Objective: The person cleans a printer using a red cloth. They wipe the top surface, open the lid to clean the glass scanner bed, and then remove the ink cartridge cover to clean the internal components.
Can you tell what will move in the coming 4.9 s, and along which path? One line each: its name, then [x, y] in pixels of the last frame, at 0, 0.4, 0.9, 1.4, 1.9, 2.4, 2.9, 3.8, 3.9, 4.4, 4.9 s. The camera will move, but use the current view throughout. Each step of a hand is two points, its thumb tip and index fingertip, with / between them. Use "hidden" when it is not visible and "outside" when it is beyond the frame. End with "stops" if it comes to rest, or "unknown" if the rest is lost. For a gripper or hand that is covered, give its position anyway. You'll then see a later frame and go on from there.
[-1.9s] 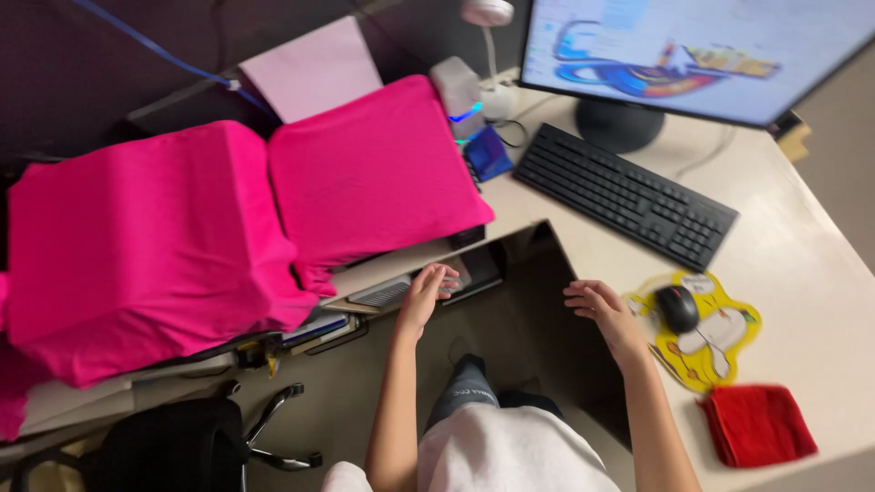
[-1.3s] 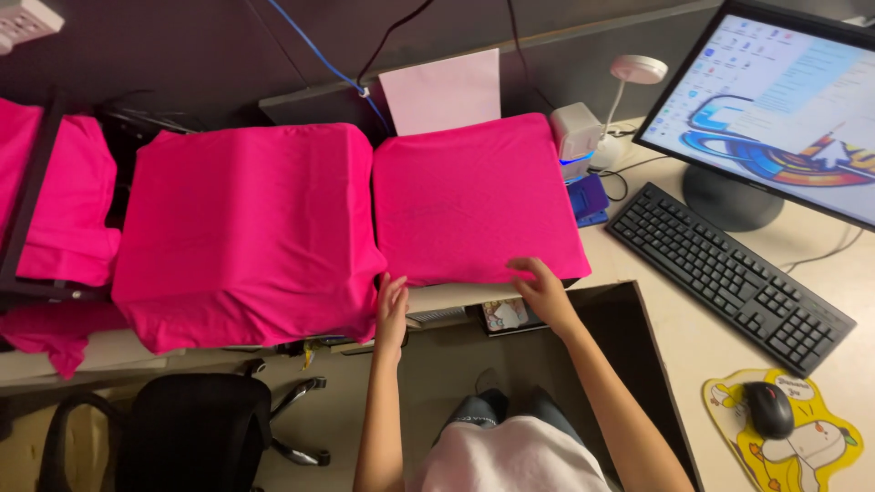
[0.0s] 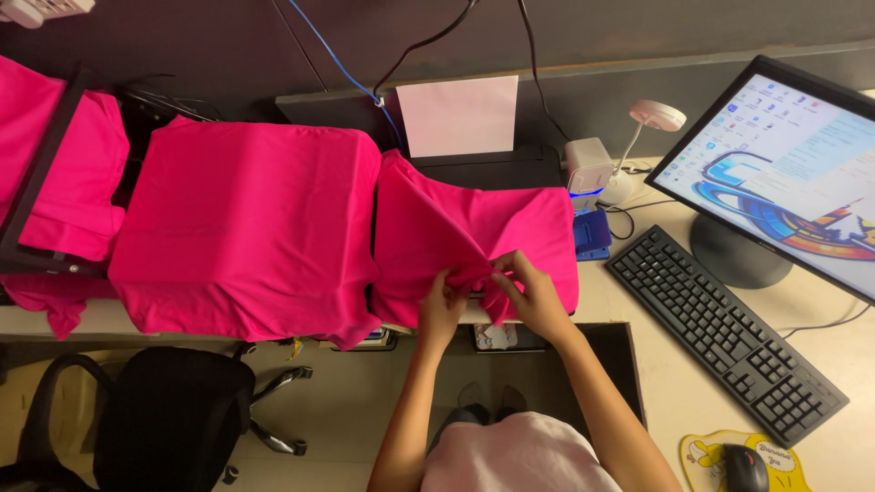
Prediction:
pink cloth cover: [472, 246] [482, 272] [468, 295] [377, 376] [260, 458] outside outside [142, 443] stops
pink cloth cover: [246, 225] [246, 225] [246, 225] [246, 225] [246, 225] [246, 225] [246, 225] [246, 225] [246, 225] [240, 215] [219, 280]
left hand: [466, 295]/[451, 271] [515, 307]/[477, 262] [428, 305]/[418, 287] [340, 380]/[348, 351] [218, 474]/[226, 442] outside outside [131, 387]/[151, 363] [150, 359]/[168, 338] [199, 297]/[213, 281] [174, 319]/[160, 289]
right hand: [496, 276]/[498, 266] [514, 281]/[514, 272] [531, 263]/[535, 250] [404, 391]/[369, 338] [273, 465]/[245, 434] outside outside/[68, 483] [143, 370]/[119, 345] [172, 318]/[139, 293] [232, 272]/[229, 264] [122, 347]/[102, 329]

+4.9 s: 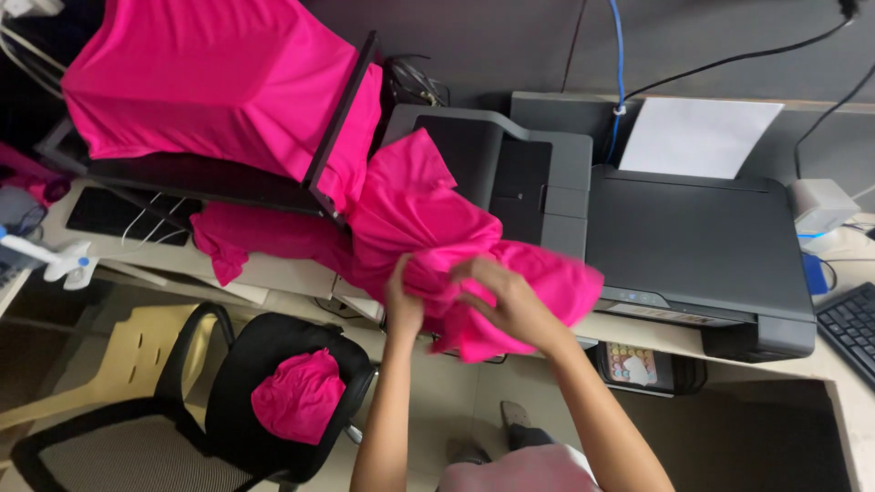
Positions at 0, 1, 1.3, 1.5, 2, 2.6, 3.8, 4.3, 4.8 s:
pink cloth cover: [458, 260] [306, 399] [335, 418] [349, 410] [349, 410] [349, 410] [349, 410] hidden hidden
pink cloth cover: [226, 89] [226, 89] [226, 89] [226, 89] [226, 89] [260, 84] [233, 310] [273, 430] [289, 415]
left hand: [415, 286]/[411, 254] [276, 399]/[260, 392] [315, 398]/[288, 386] [277, 331]/[261, 315] [271, 114]/[263, 98] [295, 120]/[267, 58] [204, 314]/[193, 300] [242, 398]/[231, 393] [328, 306]/[323, 297]
right hand: [461, 304]/[453, 282] [283, 401]/[258, 375] [278, 385]/[254, 361] [260, 326]/[239, 299] [303, 122]/[291, 93] [281, 107]/[286, 101] [231, 310]/[195, 283] [256, 400]/[231, 386] [335, 289]/[322, 270]

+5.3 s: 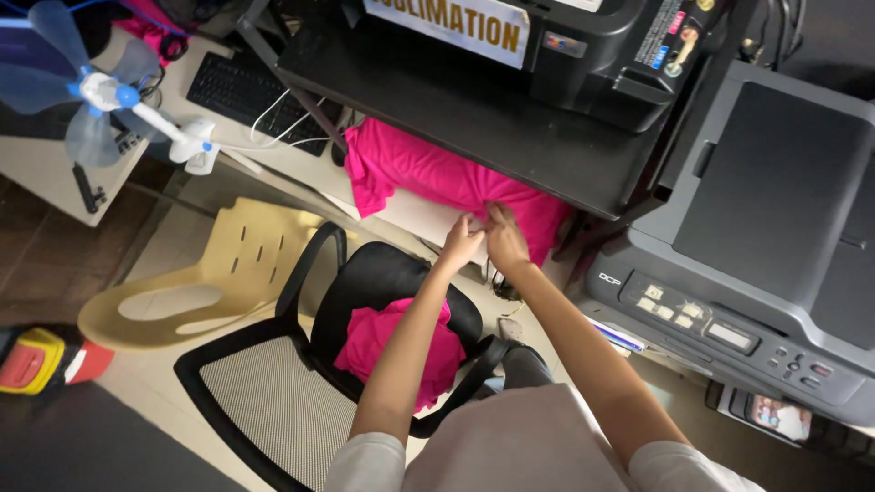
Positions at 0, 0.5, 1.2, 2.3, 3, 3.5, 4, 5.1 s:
pink cloth cover: [451, 180] [452, 193] [377, 360] [445, 257] stops
left hand: [484, 230]/[472, 213] [437, 225]/[436, 209] [329, 343]/[325, 327] [457, 381]/[450, 350] outside outside outside outside
right hand: [494, 232]/[488, 216] [469, 261]/[459, 239] [393, 339]/[372, 318] [462, 404]/[459, 370] outside outside outside outside

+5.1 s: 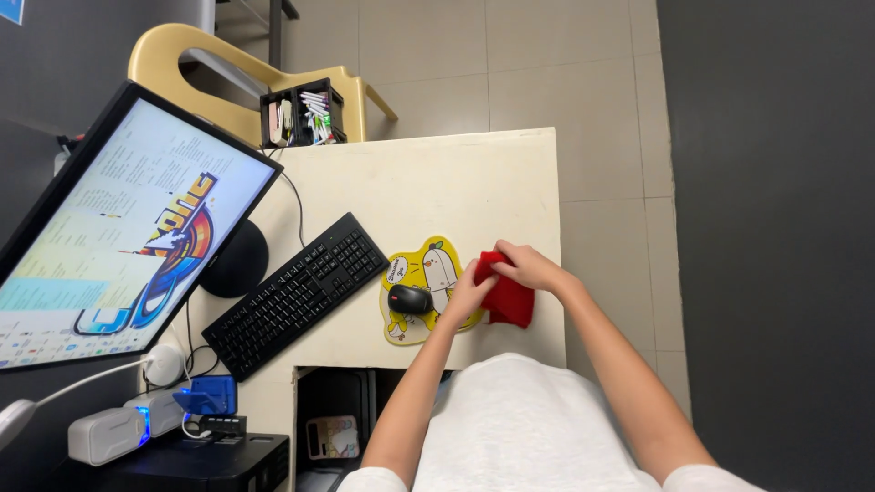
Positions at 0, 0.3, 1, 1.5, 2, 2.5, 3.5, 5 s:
red cloth: [506, 290] [476, 272] [354, 334] [264, 418] [192, 440] [182, 397] [225, 381] [239, 394]
left hand: [495, 276]/[491, 261] [467, 283]/[467, 267] [230, 433]/[238, 393] outside outside outside outside outside
right hand: [495, 265]/[499, 259] [470, 270]/[471, 261] [317, 340]/[309, 346] outside/[193, 490] outside [82, 482]/[24, 473] outside outside

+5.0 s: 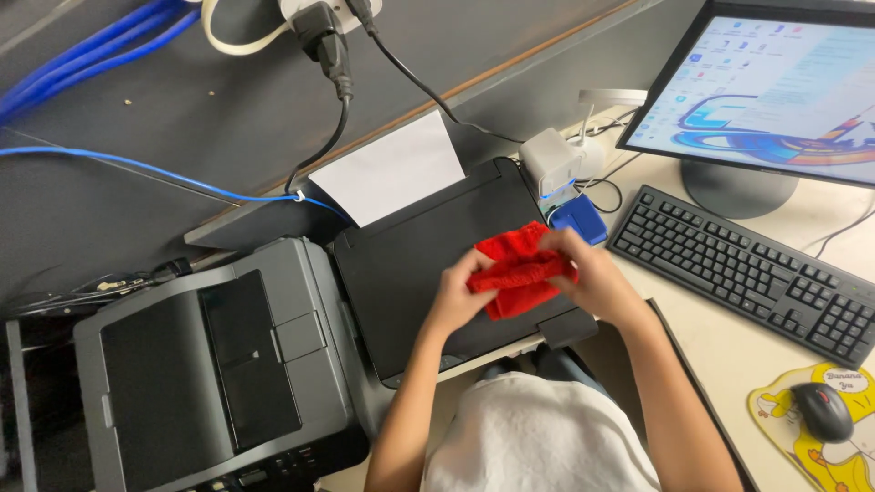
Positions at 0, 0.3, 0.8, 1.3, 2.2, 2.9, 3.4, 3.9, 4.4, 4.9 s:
red cloth: [520, 271] [497, 227] [479, 240] [416, 221] [464, 265] [441, 249] [426, 248] [491, 206] [508, 201] [501, 182]
left hand: [497, 288]/[490, 270] [474, 231]/[455, 209] [433, 209]/[427, 196] [323, 217]/[308, 212] [399, 318]/[405, 304] [405, 277]/[368, 275] [397, 270]/[398, 255] [501, 240]/[486, 220] [468, 242]/[460, 226] [464, 247]/[460, 234]
right hand: [549, 281]/[545, 246] [542, 225]/[525, 192] [527, 190]/[515, 191] [517, 181]/[505, 162] [540, 249]/[535, 239] [491, 222]/[506, 202] [422, 299]/[414, 276] [502, 212]/[503, 189] [500, 240]/[491, 203] [485, 187]/[477, 158]

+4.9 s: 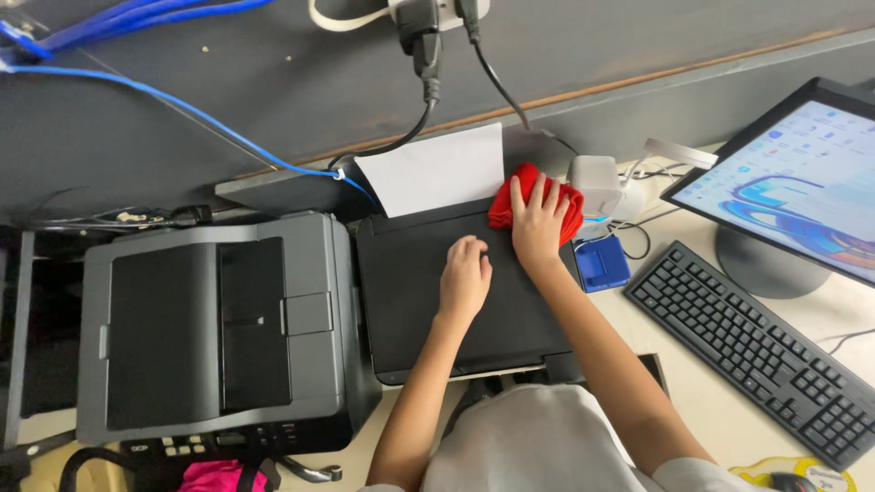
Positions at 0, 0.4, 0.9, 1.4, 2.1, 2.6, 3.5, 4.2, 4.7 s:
red cloth: [536, 205] [529, 200] [534, 215] [530, 213] [433, 237] [505, 218] [389, 226] [383, 237] [389, 304]
left hand: [484, 261]/[483, 248] [586, 210]/[589, 184] [594, 194]/[609, 173] [474, 234]/[468, 217] [423, 275]/[387, 251] [424, 272]/[393, 251] [409, 309]/[368, 292] [375, 328]/[366, 312] [363, 344]/[357, 323]
right hand: [519, 206]/[518, 176] [522, 212]/[520, 180] [520, 233]/[517, 196] [511, 206]/[523, 179] [415, 245]/[405, 221] [490, 219]/[478, 215] [376, 231]/[367, 207] [379, 256]/[351, 229] [387, 327]/[362, 309]

